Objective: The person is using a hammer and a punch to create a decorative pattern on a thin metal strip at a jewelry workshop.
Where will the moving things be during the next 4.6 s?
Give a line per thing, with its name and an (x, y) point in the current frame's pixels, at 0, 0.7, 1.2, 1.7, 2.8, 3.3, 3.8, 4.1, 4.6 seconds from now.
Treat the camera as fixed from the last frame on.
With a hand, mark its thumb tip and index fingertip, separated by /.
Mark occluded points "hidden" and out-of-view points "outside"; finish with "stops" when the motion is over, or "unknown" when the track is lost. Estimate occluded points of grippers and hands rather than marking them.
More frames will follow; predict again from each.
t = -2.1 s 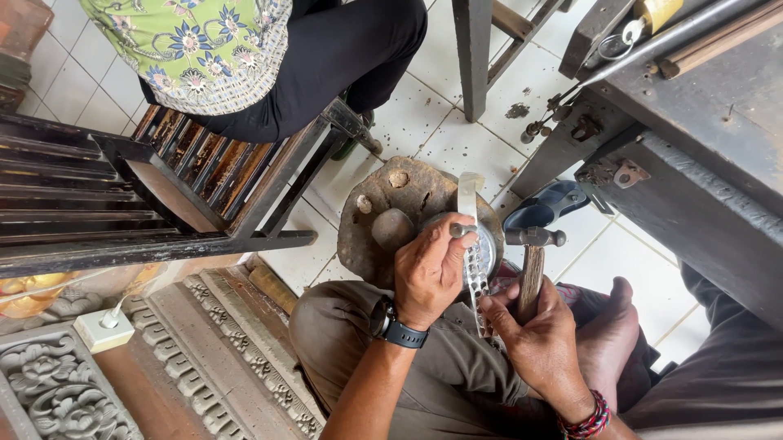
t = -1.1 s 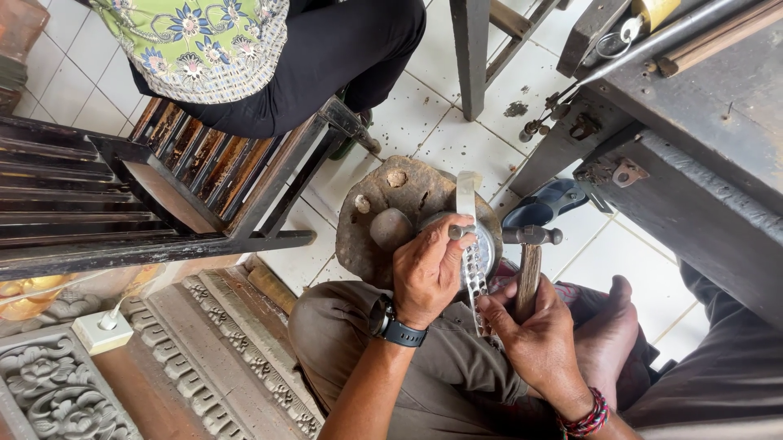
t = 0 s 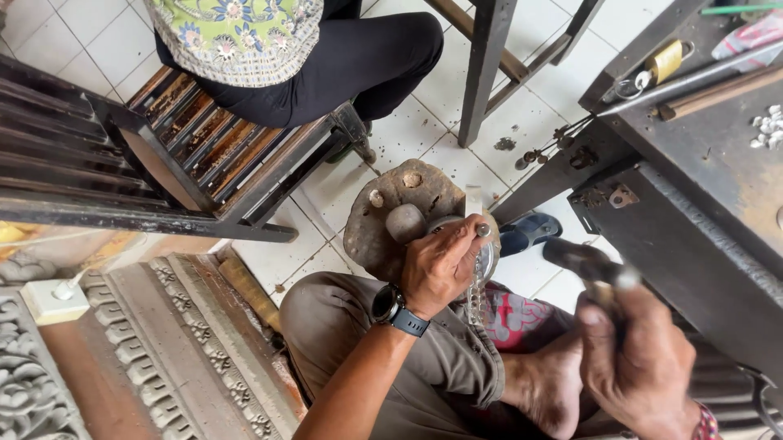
ball-peen hammer with wooden handle: (602, 291) (580, 253) (546, 246) (549, 238) (521, 251) stops
perforated silver strip: (477, 266) (476, 262) (479, 275) (485, 282) (477, 268) (478, 258) stops
left hand: (483, 238)/(482, 220) (483, 244)/(478, 220) (484, 238)/(484, 220) (485, 242)/(495, 225) (496, 235)/(501, 223) (481, 233)/(483, 219) stops
right hand: (592, 311)/(619, 284) (569, 287)/(592, 278) (552, 269)/(577, 271) (563, 274)/(572, 267) (475, 267)/(491, 282) (472, 267)/(491, 278) stops

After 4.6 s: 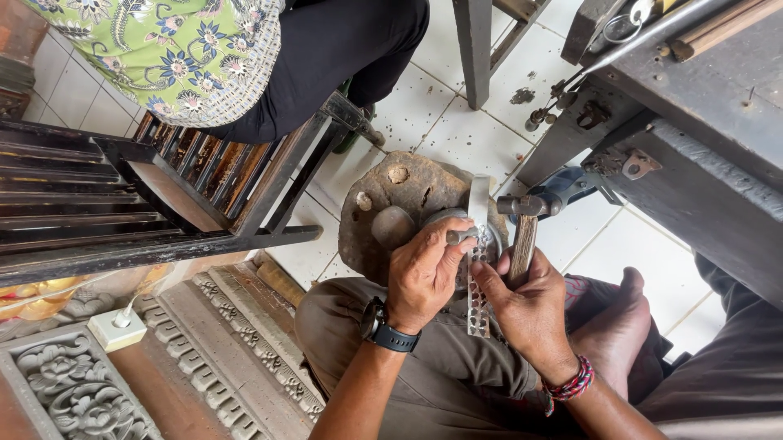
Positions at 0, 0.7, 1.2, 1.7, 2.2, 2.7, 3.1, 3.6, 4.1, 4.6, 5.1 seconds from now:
ball-peen hammer with wooden handle: (524, 241) (524, 241) (525, 240) (523, 242) (569, 306) hidden hidden hidden (555, 355) (552, 414) hidden
small steel punch: (461, 235) (463, 235) (461, 234) (464, 237) (470, 243) (474, 241) (474, 249) (481, 244) (480, 244) (470, 236) (441, 233)
perforated silver strip: (478, 254) (478, 255) (479, 255) (476, 258) (467, 280) (464, 286) (463, 292) (469, 292) (475, 282) (486, 272) (475, 262)
left hand: (474, 241)/(470, 225) (476, 240)/(472, 227) (472, 239)/(465, 226) (476, 242)/(467, 230) (473, 248)/(470, 232) (476, 248)/(463, 228) (479, 249)/(450, 235) (479, 249)/(474, 231) (480, 256)/(484, 240) (481, 246)/(475, 228) (454, 241)/(459, 228)
right hand: (471, 266)/(493, 273) (473, 267)/(495, 274) (478, 265)/(504, 273) (489, 261)/(502, 280) (589, 310)/(611, 267) unknown

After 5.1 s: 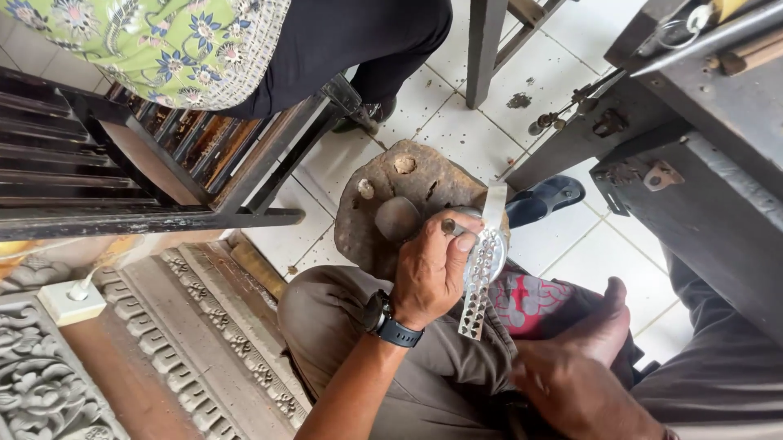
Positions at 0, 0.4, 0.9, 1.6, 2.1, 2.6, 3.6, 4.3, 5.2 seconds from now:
small steel punch: (450, 227) (441, 231) (412, 242) (390, 283) (390, 278) (393, 274) (392, 273) (379, 271) (382, 271)
perforated silver strip: (483, 260) (480, 259) (483, 264) (447, 287) (455, 299) (447, 274) (444, 275) (431, 275) (436, 273)
left hand: (464, 237)/(469, 225) (454, 241)/(465, 225) (424, 252)/(434, 258) (439, 272)/(408, 284) (443, 270)/(406, 286) (443, 263)/(410, 278) (441, 264)/(411, 280) (432, 265)/(396, 280) (437, 262)/(401, 279)
right hand: (515, 382)/(516, 370) (477, 274)/(499, 258) (478, 284)/(494, 259) (453, 309)/(456, 285) (453, 318)/(454, 290) (498, 249)/(508, 219) (491, 253)/(504, 226) (443, 283)/(445, 256) (444, 277)/(446, 258)

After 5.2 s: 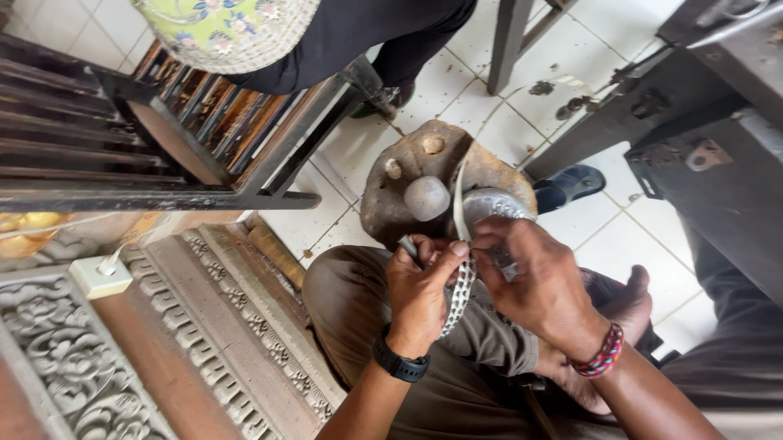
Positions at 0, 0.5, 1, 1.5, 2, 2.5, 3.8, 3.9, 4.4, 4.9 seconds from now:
small steel punch: (410, 249) (417, 249) (416, 255) (415, 255) (462, 224) (510, 214) (535, 219) (541, 223) (558, 211) (556, 201)
perforated silver strip: (465, 252) (474, 251) (470, 251) (475, 263) (567, 242) (617, 269) (615, 266) stops
left hand: (465, 242)/(428, 258) (463, 246)/(431, 262) (465, 249)/(435, 267) (468, 251)/(434, 265) (468, 239)/(474, 254) (496, 201)/(517, 195) (539, 223)/(547, 213) (543, 225)/(555, 208) (557, 213)/(572, 196) (553, 209)/(567, 189)
right hand: (475, 255)/(478, 236) (502, 248)/(504, 247) outside (710, 244)/(708, 247) (572, 306)/(572, 287) (609, 313)/(609, 296) (615, 308)/(609, 291) stops

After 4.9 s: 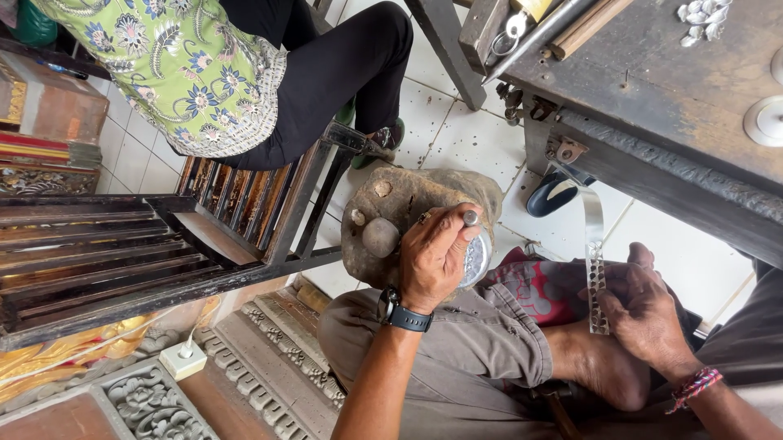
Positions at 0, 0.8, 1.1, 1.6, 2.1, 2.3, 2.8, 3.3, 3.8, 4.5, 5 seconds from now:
small steel punch: (470, 219) (445, 262) (467, 261) (448, 323) outside outside outside (754, 23) (604, 79) (431, 319) (451, 300)
perforated silver strip: (595, 249) (597, 258) (600, 268) (604, 272) (604, 275) (604, 276) (605, 269) (608, 266) (606, 268) (588, 261) (517, 268)
round dimpled metal block: (465, 253) (465, 253) (465, 253) (465, 253) (465, 253) (465, 253) (465, 253) (465, 253) (465, 253) (446, 262) (429, 262)
left hand: (471, 225)/(474, 206) (460, 245)/(457, 244) (462, 247)/(465, 253) (531, 306)/(504, 327) outside outside outside outside/(748, 85) (692, 60)/(641, 107) (455, 297)/(435, 322) (499, 302)/(492, 291)
right hand: (604, 294)/(598, 279) (599, 296)/(604, 281) (607, 301)/(604, 278) (613, 308)/(610, 286) (614, 309)/(613, 295) (615, 310)/(617, 294) (616, 305)/(612, 292) (614, 302)/(616, 289) (615, 299)/(616, 278) (594, 299)/(595, 287) (537, 311)/(532, 279)

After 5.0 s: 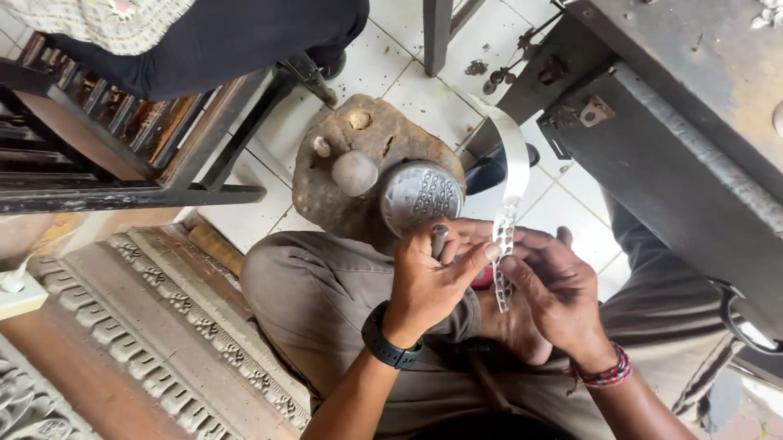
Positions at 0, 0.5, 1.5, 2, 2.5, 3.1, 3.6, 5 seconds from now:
small steel punch: (438, 242) (408, 231) (393, 238) (400, 237) (417, 229) (413, 225) (380, 228) (444, 208)
perforated silver strip: (505, 220) (473, 219) (498, 186) (504, 175) (481, 176) (470, 183) (458, 210) (457, 214)
left hand: (492, 249)/(484, 238) (458, 229)/(422, 254) (432, 249)/(390, 242) (446, 244)/(394, 238) (451, 234)/(409, 228) (460, 220)/(404, 229) (379, 236)/(388, 242) (449, 214)/(453, 199)
right hand: (507, 266)/(508, 235) (486, 273)/(491, 260) (512, 248)/(513, 235) (511, 227)/(507, 226) (490, 221)/(486, 221) (486, 227)/(482, 229) (473, 262)/(475, 258) (467, 254)/(469, 253)

